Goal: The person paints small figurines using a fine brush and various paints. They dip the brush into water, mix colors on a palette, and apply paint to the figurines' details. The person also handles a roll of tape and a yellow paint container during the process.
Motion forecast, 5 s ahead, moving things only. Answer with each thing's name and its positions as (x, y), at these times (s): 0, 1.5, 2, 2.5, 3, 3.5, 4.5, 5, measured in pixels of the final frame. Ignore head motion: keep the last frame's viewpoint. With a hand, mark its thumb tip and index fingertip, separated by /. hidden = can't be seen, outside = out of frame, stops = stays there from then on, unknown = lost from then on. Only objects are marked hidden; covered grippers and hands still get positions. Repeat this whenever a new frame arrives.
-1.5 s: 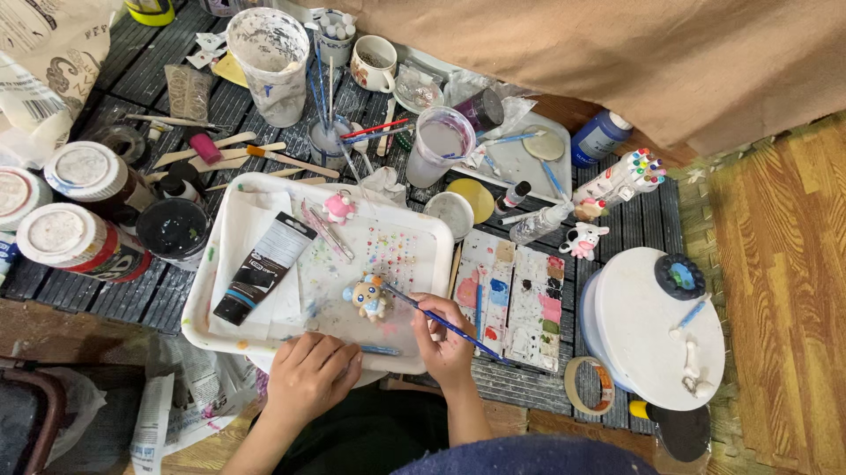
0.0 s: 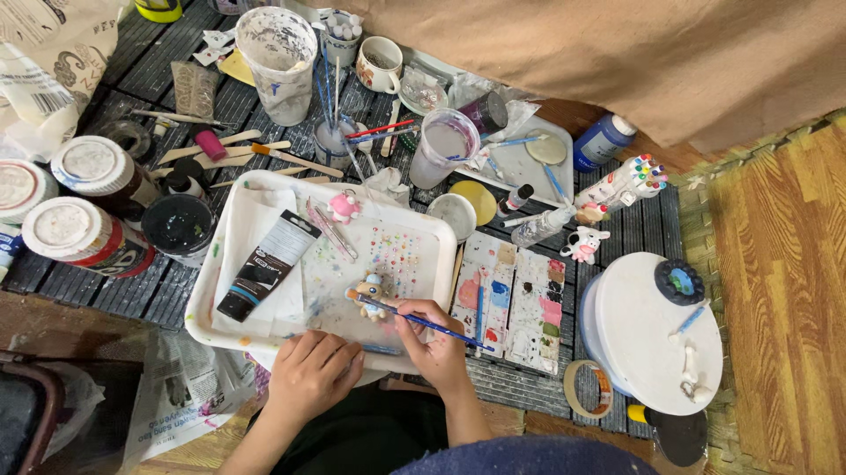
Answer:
beige and blue figurine: (370, 296) (365, 302) (366, 311) (275, 285) (259, 275) (226, 218) (354, 247) (396, 245)
dark blue flat paintbrush: (420, 321) (523, 354) (520, 353) (479, 342) (475, 343) (438, 344) (414, 340) (437, 356)
left hand: (359, 353)/(356, 348) (374, 326)/(357, 281) (368, 335)/(364, 289) (286, 309)/(265, 264) (272, 306)/(248, 252) (244, 247)/(216, 196) (357, 278)/(350, 231) (396, 273)/(393, 227)
right hand: (397, 317)/(401, 310) (518, 348)/(515, 345) (511, 346)/(508, 345) (483, 342)/(473, 334) (474, 342)/(466, 335) (430, 342)/(424, 331) (379, 354)/(401, 338) (411, 357)/(420, 353)

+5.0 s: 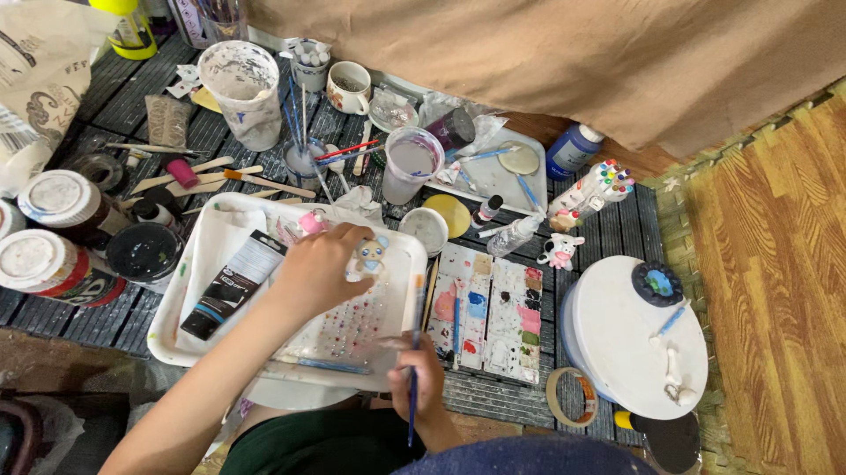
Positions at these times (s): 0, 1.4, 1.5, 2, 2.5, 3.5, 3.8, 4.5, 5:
beige and blue figurine: (369, 255) (393, 255) stops
dark blue flat paintbrush: (415, 363) (421, 367) (423, 364) (429, 360) (430, 352) (426, 329) stops
sheet of colorful rhinestone stickers: (350, 325) (352, 316) (352, 316) (310, 281) (224, 150) (266, 195) stops
left hand: (369, 282)/(364, 238) (349, 332)/(355, 262) (347, 332)/(355, 258) (325, 297)/(320, 270) (241, 167)/(201, 149) (286, 266)/(283, 235) (292, 236)/(303, 203) (292, 235)/(307, 211) (286, 236)/(291, 205)
right hand: (389, 365)/(398, 361) (402, 347)/(415, 355) (402, 348)/(415, 355) (408, 346)/(420, 353) (407, 343)/(416, 352) (410, 326)/(408, 322) stops

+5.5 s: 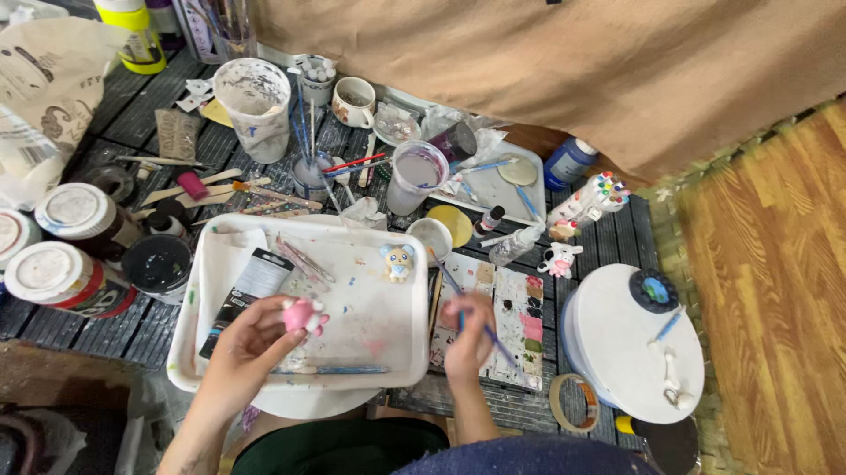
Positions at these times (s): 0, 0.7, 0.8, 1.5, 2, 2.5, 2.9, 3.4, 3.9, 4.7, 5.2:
pink figurine: (303, 317) (317, 341) (314, 340) (302, 333) (299, 335) (411, 360) (407, 352) (399, 332) (375, 332) (350, 316) (358, 321)
dark blue flat paintbrush: (478, 317) (312, 136) (305, 138) (257, 149) stops
clear-handled fine paintbrush: (330, 195) (330, 195) (330, 195) (354, 142) (460, 185) (627, 431) (607, 400) (612, 403) (601, 400) (519, 367) (469, 328)
left hand: (297, 335)/(297, 300) (307, 361)/(305, 327) (304, 359)/(304, 325) (296, 351)/(297, 318) (299, 350)/(294, 316) (416, 372)/(420, 338) (416, 366)/(420, 331) (403, 348)/(409, 316) (372, 337)/(388, 323) (342, 312)/(375, 314) (347, 315)/(371, 317)
right hand: (480, 313)/(455, 308) (315, 162)/(323, 150) (342, 171)/(331, 160) (347, 142)/(344, 146) (424, 185)/(425, 176) (600, 412)/(597, 404) (585, 383)/(586, 380) (586, 382)/(585, 378) (588, 386)/(587, 383) (511, 356)/(498, 357) (448, 321)/(438, 321)

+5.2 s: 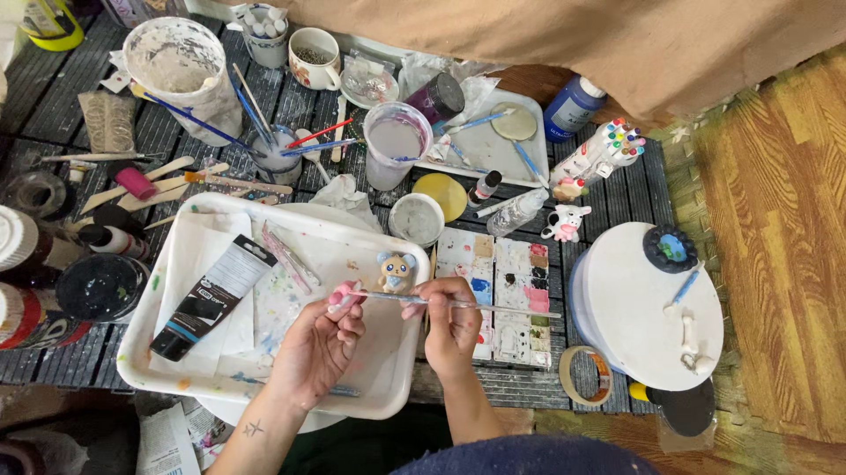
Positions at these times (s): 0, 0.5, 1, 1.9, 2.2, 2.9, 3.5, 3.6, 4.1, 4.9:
pink figurine: (345, 300) (344, 299) (346, 297) (350, 296) (349, 296) (361, 307) (304, 317) (302, 318) (306, 314) (359, 300)
clear-handled fine paintbrush: (456, 303) (454, 302) (464, 300) (443, 329) (445, 330) (483, 332) (441, 353) (446, 347) (436, 318) (403, 383)
left hand: (328, 297)/(355, 296) (330, 298)/(353, 299) (332, 300)/(355, 303) (333, 299)/(357, 302) (333, 300)/(361, 297) (357, 323)/(358, 294) (314, 339)/(300, 295) (311, 340)/(297, 295) (311, 336)/(301, 293) (347, 324)/(352, 284)
right hand: (436, 294)/(426, 294) (437, 293)/(427, 293) (443, 291)/(433, 290) (417, 317)/(412, 313) (421, 318)/(415, 314) (478, 316)/(465, 299) (418, 337)/(419, 324) (421, 332)/(420, 320) (422, 310)/(411, 310) (387, 359)/(387, 352)

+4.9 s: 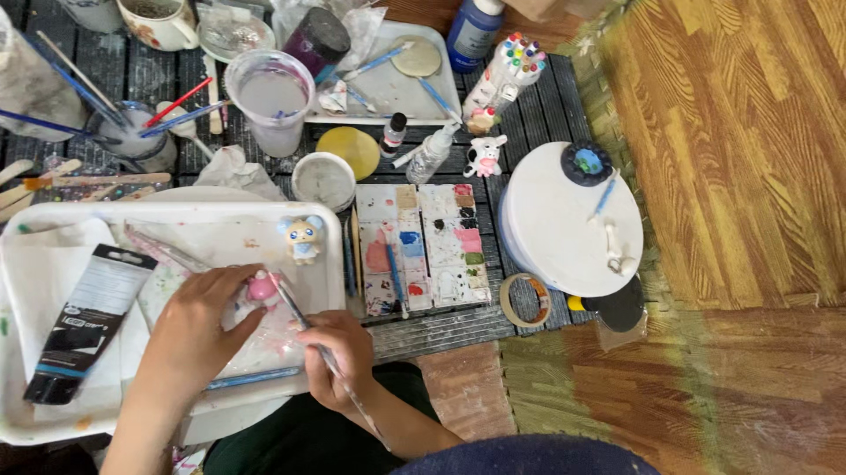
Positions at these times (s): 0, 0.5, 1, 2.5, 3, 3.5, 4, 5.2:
clear-handled fine paintbrush: (330, 360) (383, 307) (394, 280) (505, 280) (511, 273) (248, 105) (289, 115) (332, 116)
thin blue paintbrush: (182, 119) (182, 119) (182, 119) (182, 119) (182, 119) (182, 119) hidden (165, 120)
large white paint-stained tray: (165, 321) (165, 321) (194, 320) (177, 317) (177, 320) (188, 314) (188, 314) (180, 305)
left hand: (261, 314)/(255, 270) (241, 352)/(225, 315) (240, 367)/(230, 341) (322, 370)/(326, 333) (326, 369)/(327, 334) (280, 377)/(265, 347) (66, 404)/(19, 388) (91, 388)/(52, 369)
right hand: (308, 340)/(305, 333) (368, 293)/(352, 286) (377, 273)/(375, 272) (512, 279)/(506, 274) (514, 274)/(513, 271) (209, 116)/(215, 108) (138, 103)/(149, 99) (184, 115)/(168, 105)

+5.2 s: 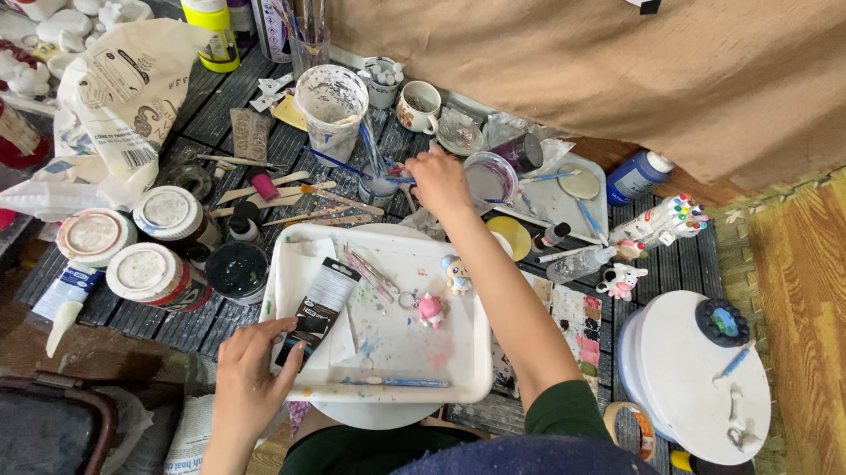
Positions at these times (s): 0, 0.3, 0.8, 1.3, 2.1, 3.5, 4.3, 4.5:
clear-handled fine paintbrush: (518, 215) (521, 215) (522, 215) (523, 216) (540, 222) (553, 229) hidden hidden
thin blue paintbrush: (397, 178) (399, 173) (398, 172) (401, 163) (418, 155) (422, 150) (417, 200) (475, 152)
left hand: (302, 347)/(290, 323) (300, 347)/(290, 323) (301, 347)/(290, 321) (300, 346)/(288, 322) (298, 347)/(288, 322) (328, 310)/(320, 286) (379, 204)/(384, 188) (352, 187)/(350, 182)
right hand: (416, 181)/(410, 172) (429, 175)/(423, 171) (426, 176)/(418, 168) (426, 162)/(417, 157) (459, 148)/(447, 145) (460, 154)/(452, 149) (459, 214)/(436, 216) (460, 199)/(445, 194)

